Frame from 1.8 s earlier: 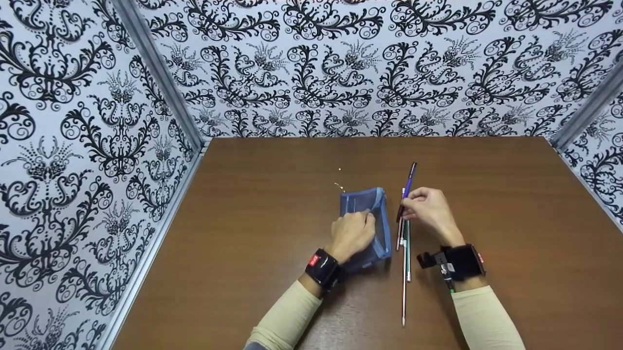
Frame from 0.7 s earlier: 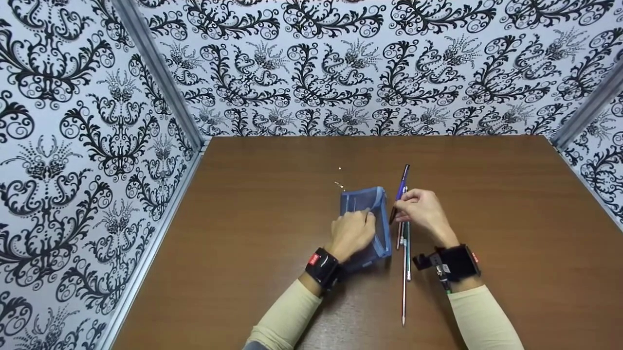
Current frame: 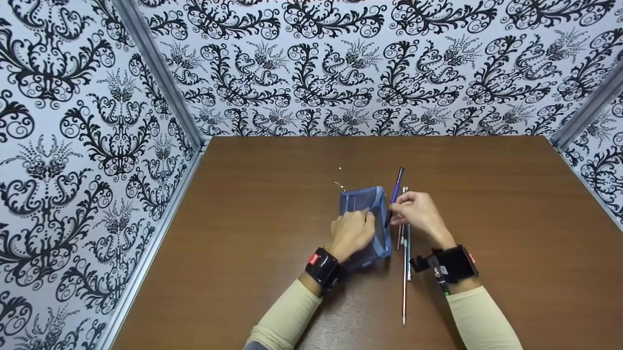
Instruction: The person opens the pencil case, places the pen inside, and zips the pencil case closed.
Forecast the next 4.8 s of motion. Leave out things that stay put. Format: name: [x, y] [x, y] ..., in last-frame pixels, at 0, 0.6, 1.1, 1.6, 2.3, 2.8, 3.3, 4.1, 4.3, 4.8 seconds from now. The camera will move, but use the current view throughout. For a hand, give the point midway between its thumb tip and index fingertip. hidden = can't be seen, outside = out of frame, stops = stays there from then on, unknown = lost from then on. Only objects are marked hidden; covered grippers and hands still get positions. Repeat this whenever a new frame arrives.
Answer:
blue pen: [394, 197] [390, 200] [389, 201] [388, 202] [386, 205] [385, 207] [383, 210] [380, 215] stops
right hand: [394, 209] [390, 212] [389, 214] [388, 215] [386, 218] [385, 220] [383, 223] [380, 228] stops

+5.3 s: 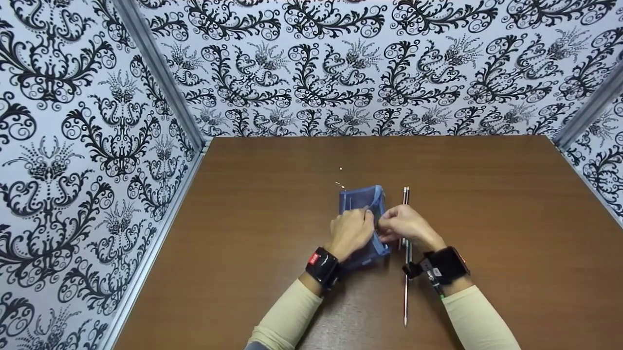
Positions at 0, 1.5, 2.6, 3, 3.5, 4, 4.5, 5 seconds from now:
right hand: [381, 230] [384, 227] [390, 222] [395, 216] [402, 214] [412, 213] [413, 214] [413, 220]

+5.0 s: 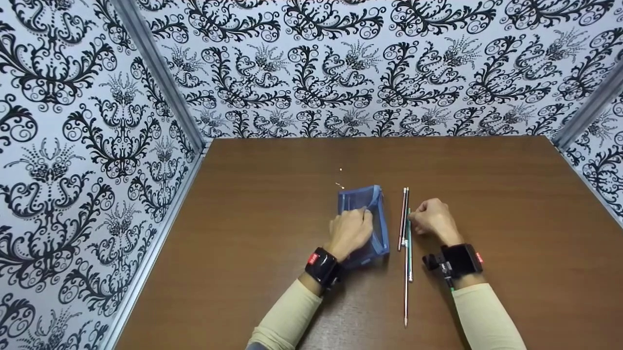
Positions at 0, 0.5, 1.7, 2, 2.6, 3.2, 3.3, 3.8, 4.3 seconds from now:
green and white pencil: [410, 247] [410, 245] [414, 245] [416, 243] [416, 241] [415, 239] [414, 239] [413, 236] [411, 233]

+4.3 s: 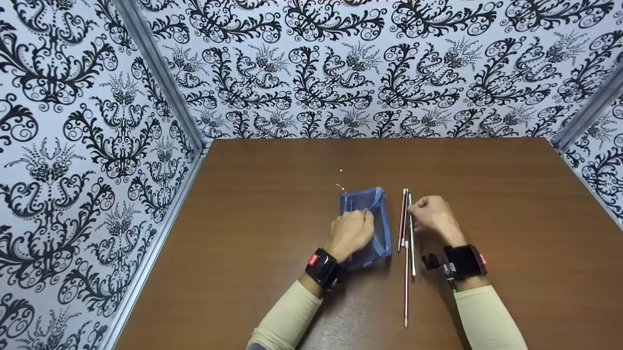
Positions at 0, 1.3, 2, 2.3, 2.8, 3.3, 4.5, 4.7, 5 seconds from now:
green and white pencil: [412, 234] [415, 224] [416, 220] [416, 219] [417, 217] [418, 210] [410, 209] [409, 209] [405, 211]
right hand: [412, 213] [422, 202] [425, 199] [425, 197] [428, 195] [432, 191] [425, 192] [424, 192] [421, 194]

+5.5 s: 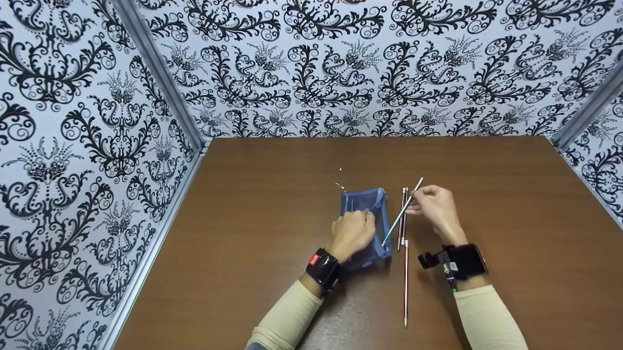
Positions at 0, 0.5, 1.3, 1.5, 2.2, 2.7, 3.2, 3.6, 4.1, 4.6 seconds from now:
green and white pencil: [402, 212] [399, 214] [396, 215] [396, 216] [392, 217] [390, 220] [388, 222] [386, 222] [383, 224] [381, 225]
right hand: [416, 197] [412, 199] [407, 201] [407, 201] [403, 204] [399, 206] [397, 207] [396, 208] [392, 211] [389, 213]

